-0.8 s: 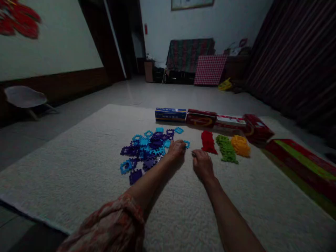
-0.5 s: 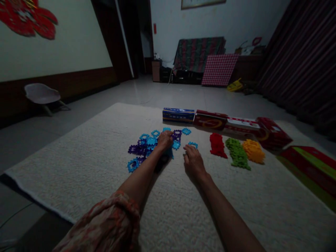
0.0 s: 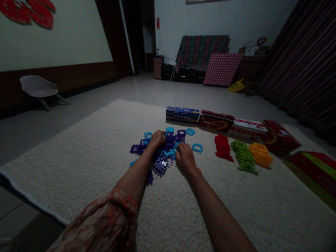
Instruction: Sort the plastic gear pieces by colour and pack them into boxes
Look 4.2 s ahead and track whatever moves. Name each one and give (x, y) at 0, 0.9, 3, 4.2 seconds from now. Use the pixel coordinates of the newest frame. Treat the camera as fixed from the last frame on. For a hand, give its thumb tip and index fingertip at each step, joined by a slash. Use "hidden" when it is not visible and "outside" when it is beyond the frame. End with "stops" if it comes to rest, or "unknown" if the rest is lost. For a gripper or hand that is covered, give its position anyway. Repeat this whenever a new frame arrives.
left hand: (163, 136)/(165, 133) (155, 137)/(159, 137) unknown
right hand: (178, 151)/(176, 146) (176, 160)/(175, 152) (150, 182)/(148, 181) (185, 155)/(182, 148)

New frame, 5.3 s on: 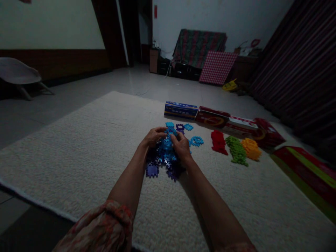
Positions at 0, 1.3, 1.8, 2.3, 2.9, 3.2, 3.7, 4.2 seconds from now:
handful of light blue gear pieces: hidden (162, 148) (167, 146) (167, 144) (168, 140) (175, 139) (181, 137) hidden
right hand: (170, 134)/(171, 132) (169, 154)/(163, 145) (168, 153)/(164, 146) (168, 152)/(164, 143) (168, 145)/(167, 139) (175, 139)/(178, 134) (184, 136)/(185, 130) unknown

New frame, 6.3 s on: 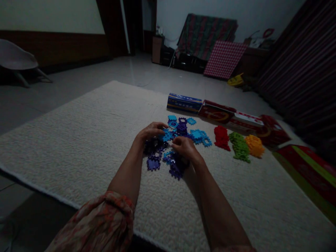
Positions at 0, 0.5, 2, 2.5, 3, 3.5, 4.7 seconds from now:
small bunch of light blue gear pieces: (168, 135) (165, 132) (196, 123) (196, 126) (199, 126) stops
left hand: (164, 134)/(169, 129) (162, 130)/(166, 124) (169, 126)/(172, 124) (171, 136)/(176, 133) (167, 136)/(175, 135) (164, 131)/(167, 129) (162, 134)/(166, 128)
right hand: (173, 145)/(171, 144) (171, 150)/(167, 150) (202, 121)/(202, 120) (201, 124)/(200, 121) (183, 144)/(182, 140) (172, 148)/(167, 140) (178, 149)/(172, 139)

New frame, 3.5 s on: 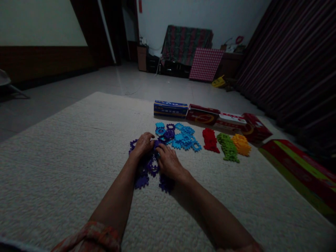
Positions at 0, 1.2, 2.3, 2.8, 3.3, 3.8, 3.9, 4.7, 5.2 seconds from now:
left hand: (152, 141)/(155, 138) (150, 144)/(154, 137) (169, 140)/(171, 133) (164, 134)/(166, 128) (166, 133)/(170, 128) (170, 136)/(176, 133) (170, 136)/(175, 134) (159, 136)/(161, 131) (171, 133)/(172, 132)
right hand: (161, 158)/(155, 150) (168, 159)/(161, 148) (188, 146)/(183, 135) (176, 148)/(172, 140) (176, 146)/(174, 146) (185, 141)/(182, 140) stops

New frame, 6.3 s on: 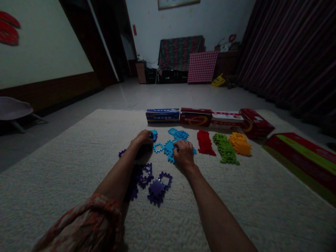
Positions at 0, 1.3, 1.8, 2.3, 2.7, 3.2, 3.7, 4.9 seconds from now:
small stack of purple gear pieces: (159, 188) (159, 188) (159, 188) (159, 188) (156, 189) (142, 176) (145, 169) (145, 169)
light blue open-frame gear piece: (153, 137) (162, 138) stops
left hand: (151, 142)/(152, 135) (147, 137)/(148, 131) (155, 136)/(157, 134) (149, 142)/(155, 138) (147, 152)/(153, 149) (144, 145)/(151, 141) (172, 141)/(178, 137) (168, 139)/(173, 135)
right hand: (177, 149)/(173, 147) (177, 148)/(173, 146) (178, 148)/(174, 144) (167, 163)/(163, 161) (154, 201)/(154, 175) (140, 181)/(142, 163) (182, 151)/(178, 143) (178, 146)/(174, 144)

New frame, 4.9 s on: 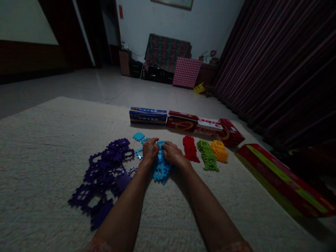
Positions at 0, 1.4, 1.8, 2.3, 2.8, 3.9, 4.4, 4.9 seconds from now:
light blue window gear piece: hidden (167, 143) (166, 142) (173, 138) stops
light blue open-frame gear piece: (145, 141) (145, 141) (145, 141) (145, 141) (145, 141) (153, 144) (152, 144) (155, 147)
left hand: (153, 144)/(159, 139) (155, 144)/(159, 140) (155, 144)/(159, 140) (155, 144)/(159, 141) (155, 143)/(158, 138) (151, 141)/(145, 136) (148, 143)/(145, 138) (148, 140)/(148, 139)
right hand: (164, 151)/(159, 148) (173, 145)/(169, 139) (170, 146)/(165, 139) (176, 141)/(172, 134) (166, 152)/(163, 152) (166, 156)/(162, 155) stops

